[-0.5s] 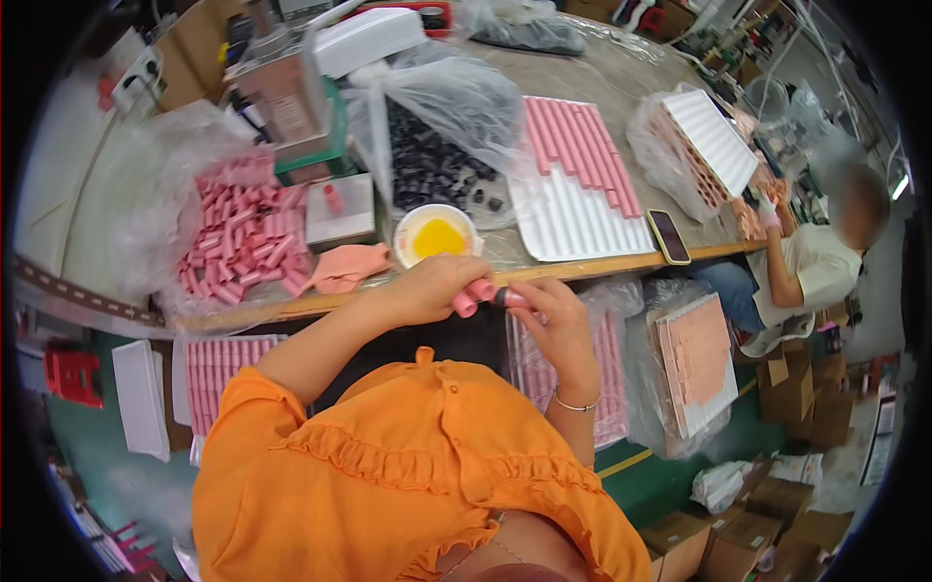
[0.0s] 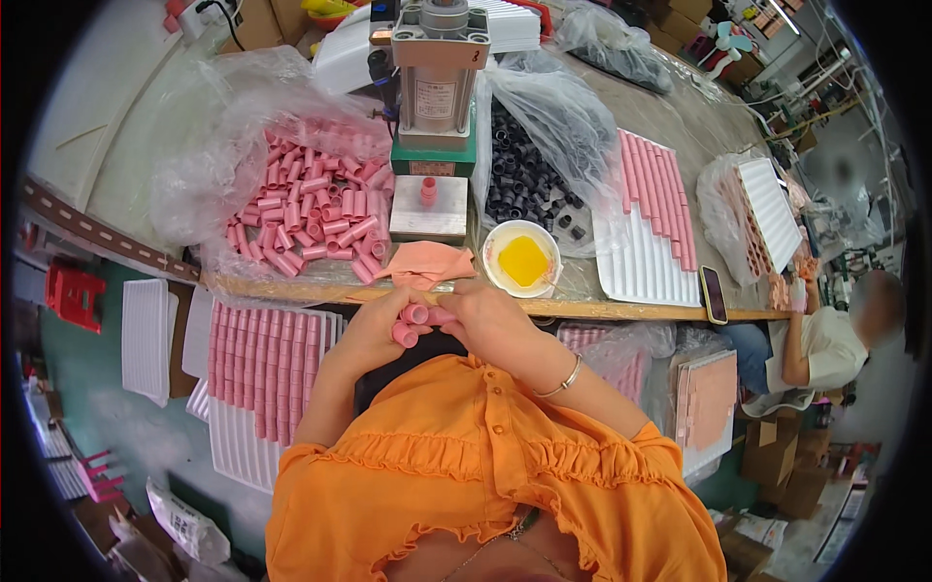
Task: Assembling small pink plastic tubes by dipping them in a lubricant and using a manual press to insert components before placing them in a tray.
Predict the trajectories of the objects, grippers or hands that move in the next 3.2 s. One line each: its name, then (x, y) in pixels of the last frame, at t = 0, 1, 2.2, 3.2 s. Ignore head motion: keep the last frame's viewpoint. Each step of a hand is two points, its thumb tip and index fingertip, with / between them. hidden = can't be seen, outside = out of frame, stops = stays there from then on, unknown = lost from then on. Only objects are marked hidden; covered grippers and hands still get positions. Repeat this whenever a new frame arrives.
bunch of pink plastic tubes: (414, 322) (374, 234) (480, 325) (508, 289)
pink tube with black insert: (441, 314) (435, 199) hidden hidden
left hand: (423, 334)/(421, 311) (396, 240)/(373, 222) (469, 338)/(498, 316) (522, 314)/(520, 280)
right hand: (451, 326)/(453, 318) (423, 206)/(434, 188) (506, 328)/(502, 320) (548, 291)/(559, 299)

